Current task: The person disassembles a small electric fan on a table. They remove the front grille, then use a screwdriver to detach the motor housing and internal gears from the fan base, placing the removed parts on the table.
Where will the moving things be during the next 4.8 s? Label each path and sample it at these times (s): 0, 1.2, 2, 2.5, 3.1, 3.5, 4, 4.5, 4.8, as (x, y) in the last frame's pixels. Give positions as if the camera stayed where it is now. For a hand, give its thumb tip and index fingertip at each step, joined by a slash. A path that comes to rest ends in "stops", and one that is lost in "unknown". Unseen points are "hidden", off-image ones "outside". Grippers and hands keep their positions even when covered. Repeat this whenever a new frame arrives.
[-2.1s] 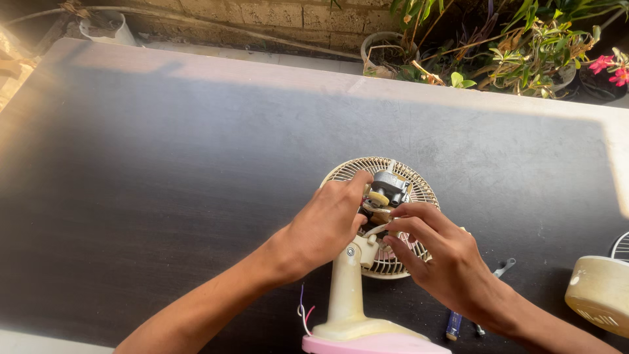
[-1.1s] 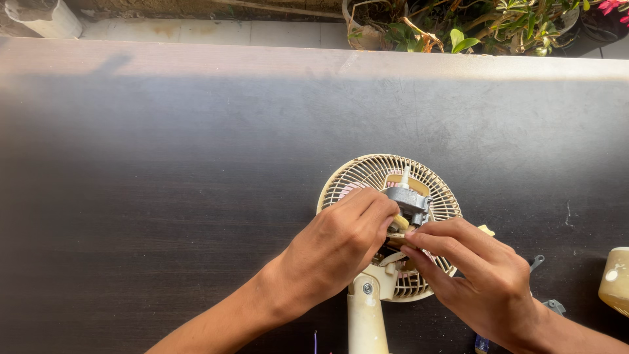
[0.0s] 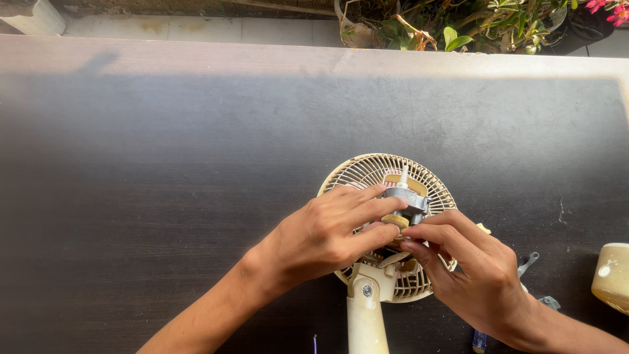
left hand: (380, 241)/(392, 228) (389, 251)/(393, 242) (393, 190)/(388, 186) (400, 189)/(394, 182) (399, 185)/(391, 179) (397, 187)/(389, 184) (397, 190)/(388, 185) (397, 193)/(388, 189) (391, 191)/(386, 179)
right hand: (406, 246)/(410, 231) (403, 233)/(411, 217) (398, 239)/(410, 225) (397, 242)/(409, 225) (406, 235)/(411, 222) (407, 232)/(413, 221) (405, 231)/(415, 220) (407, 231)/(417, 222) (412, 233)/(422, 219)

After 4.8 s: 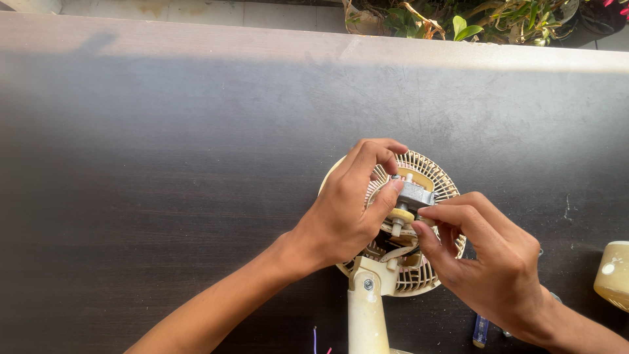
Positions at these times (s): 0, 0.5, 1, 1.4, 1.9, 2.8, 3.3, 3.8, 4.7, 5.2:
left hand: (396, 183)/(391, 171) (391, 252)/(396, 238) (379, 261)/(384, 252) (376, 266)/(387, 260) (385, 247)/(379, 235) (387, 243)/(380, 233) (385, 241)/(376, 225) (382, 252)/(383, 237) (383, 251)/(376, 244) (383, 244)/(378, 233)
right hand: (415, 227)/(426, 213) (412, 243)/(418, 223) (407, 258)/(413, 245) (405, 257)/(409, 243) (403, 252)/(404, 237) (398, 250)/(400, 233) (397, 247)/(399, 232) (400, 242)/(404, 232) (397, 245)/(405, 236) (395, 245)/(403, 238)

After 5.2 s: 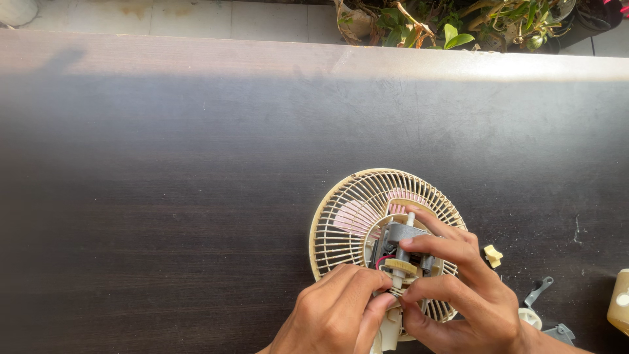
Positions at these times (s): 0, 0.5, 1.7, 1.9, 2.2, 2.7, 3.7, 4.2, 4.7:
blue-handled screwdriver: outside outside outside outside outside outside (481, 332) outside outside
yellow plastic gear on white shaft: (400, 265) (400, 265) (397, 268) (394, 268) (393, 268) (390, 264) (385, 256) (388, 265) (395, 276)
left hand: (387, 297)/(381, 285) (388, 296)/(384, 287) (386, 306)/(402, 238) (383, 307)/(399, 241) (381, 308)/(398, 241) (378, 305)/(395, 241) (376, 292)/(400, 222) (375, 305)/(399, 232) (382, 316)/(405, 241)
right hand: (400, 298)/(409, 295) (398, 296)/(413, 291) (404, 296)/(420, 260) (400, 291)/(419, 247) (399, 292)/(417, 245) (396, 289)/(413, 243) outside outside outside

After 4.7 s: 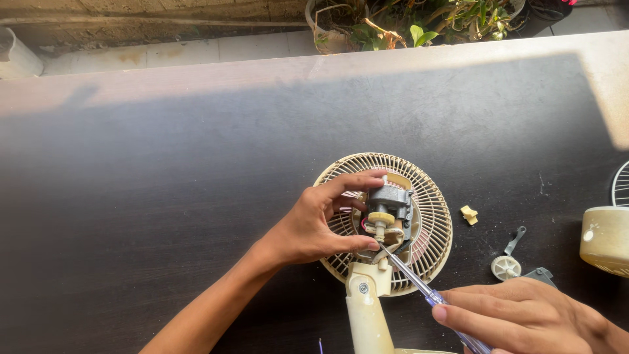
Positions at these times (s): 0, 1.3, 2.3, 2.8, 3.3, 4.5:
blue-handled screwdriver: (439, 303) (385, 316) (380, 300) stops
left hand: (374, 248)/(384, 185) (374, 245)/(383, 190) (376, 241)/(379, 190) (378, 241)/(378, 192) (375, 241)/(377, 189) (365, 252)/(380, 224)
right hand: (474, 339)/(446, 300) (420, 342)/(381, 323) (405, 332)/(378, 315) (413, 335)/(379, 319) (411, 333)/(389, 320) (412, 339)/(393, 324)

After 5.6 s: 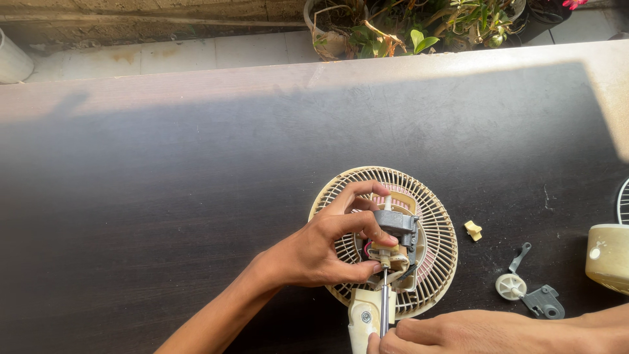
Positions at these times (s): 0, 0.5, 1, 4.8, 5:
left hand: (375, 276)/(384, 251) (375, 249)/(383, 193) (382, 195)/(393, 192) (378, 223)/(402, 212) (377, 221)/(402, 214)
right hand: outside/(391, 342) (423, 353)/(407, 339) outside/(387, 334) unknown

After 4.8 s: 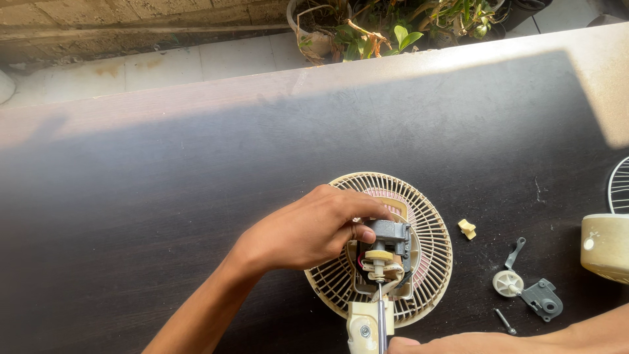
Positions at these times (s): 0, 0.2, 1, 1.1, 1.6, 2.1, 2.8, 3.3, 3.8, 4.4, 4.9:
blue-handled screwdriver: hidden (383, 332) (391, 327) (392, 328) (381, 329) (373, 330) (368, 328) (369, 329) (366, 320) (362, 310) (363, 309)
left hand: (372, 234)/(395, 221) (370, 232)/(396, 223) (366, 285)/(381, 277) (370, 288)/(382, 278) (372, 287)/(378, 276) (370, 289)/(373, 281) (369, 292)/(378, 280) (368, 288)/(375, 279) (367, 287)/(379, 276) stops

